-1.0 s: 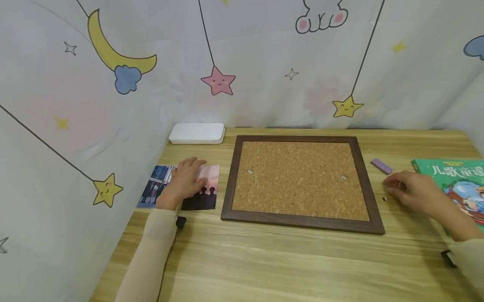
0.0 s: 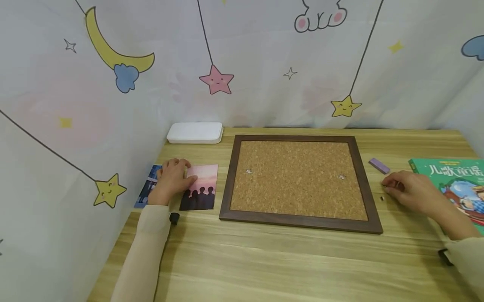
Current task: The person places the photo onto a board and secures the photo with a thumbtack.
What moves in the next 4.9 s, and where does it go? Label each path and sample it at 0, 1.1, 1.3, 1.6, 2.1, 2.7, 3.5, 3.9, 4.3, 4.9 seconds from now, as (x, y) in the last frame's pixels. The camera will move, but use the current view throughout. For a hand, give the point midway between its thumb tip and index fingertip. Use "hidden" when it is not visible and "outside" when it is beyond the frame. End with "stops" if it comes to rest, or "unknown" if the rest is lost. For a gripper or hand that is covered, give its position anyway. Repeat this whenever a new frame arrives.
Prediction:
pink sunset silhouette photo: (200, 187) (199, 187) (200, 188) (200, 185) (205, 175) (224, 170) (272, 174) (289, 176) (303, 175) (320, 178)
left hand: (190, 171) (190, 168) (189, 167) (191, 162) (194, 153) (213, 147) (259, 152) (276, 153) (289, 153) (304, 156)
right hand: (376, 187) (380, 182) (381, 180) (382, 180) (380, 178) (369, 170) (357, 164) (354, 162) stops

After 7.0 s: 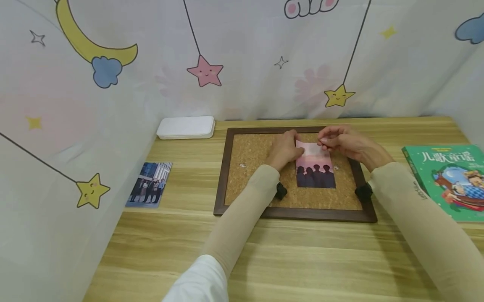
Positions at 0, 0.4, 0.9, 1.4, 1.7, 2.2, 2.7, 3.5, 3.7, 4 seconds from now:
small metal thumbtack: (318, 143) (316, 144) (314, 144) (311, 145) stops
right hand: (313, 139) (311, 141) (309, 143) (308, 148) stops

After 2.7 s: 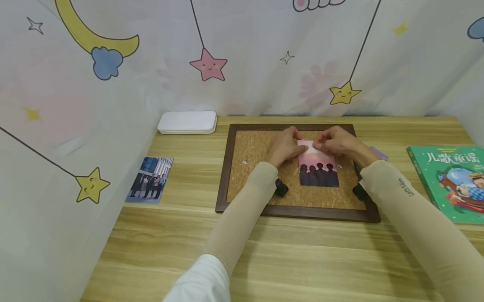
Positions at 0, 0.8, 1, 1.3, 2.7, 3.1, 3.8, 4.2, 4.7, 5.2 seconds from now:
left hand: (298, 143) (297, 143) (298, 143) (298, 143) (298, 144) (298, 143) (282, 141) (229, 137) (177, 152) (170, 167)
right hand: (309, 147) (310, 147) (310, 146) (311, 146) (311, 148) (312, 149) (315, 143) (336, 147) (352, 159) (369, 175)

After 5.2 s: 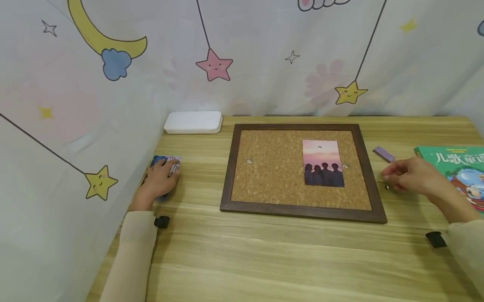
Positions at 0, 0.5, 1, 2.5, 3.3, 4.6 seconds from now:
blue group photo: (161, 176) (163, 175) (166, 176) (190, 157) (229, 156) (266, 157)
small metal thumbtack: (387, 187) (385, 186) (383, 183) (370, 157) (350, 145) (323, 140)
left hand: (176, 166) (166, 166) (163, 167) (174, 144) (214, 142) (252, 144)
right hand: (376, 175) (376, 184) (378, 182) (366, 156) (343, 145) (318, 140)

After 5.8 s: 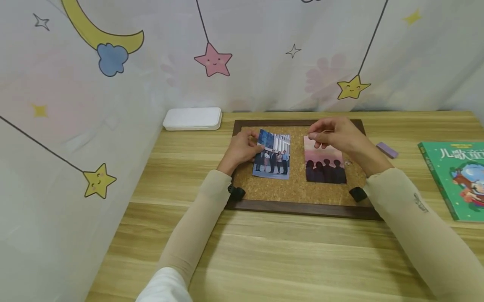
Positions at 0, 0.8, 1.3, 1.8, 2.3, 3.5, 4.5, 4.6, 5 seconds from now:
small metal thumbtack: (309, 135) (291, 134) (285, 135) (279, 136) (275, 138) stops
right hand: (304, 134) (287, 134) (281, 135) (275, 137) stops

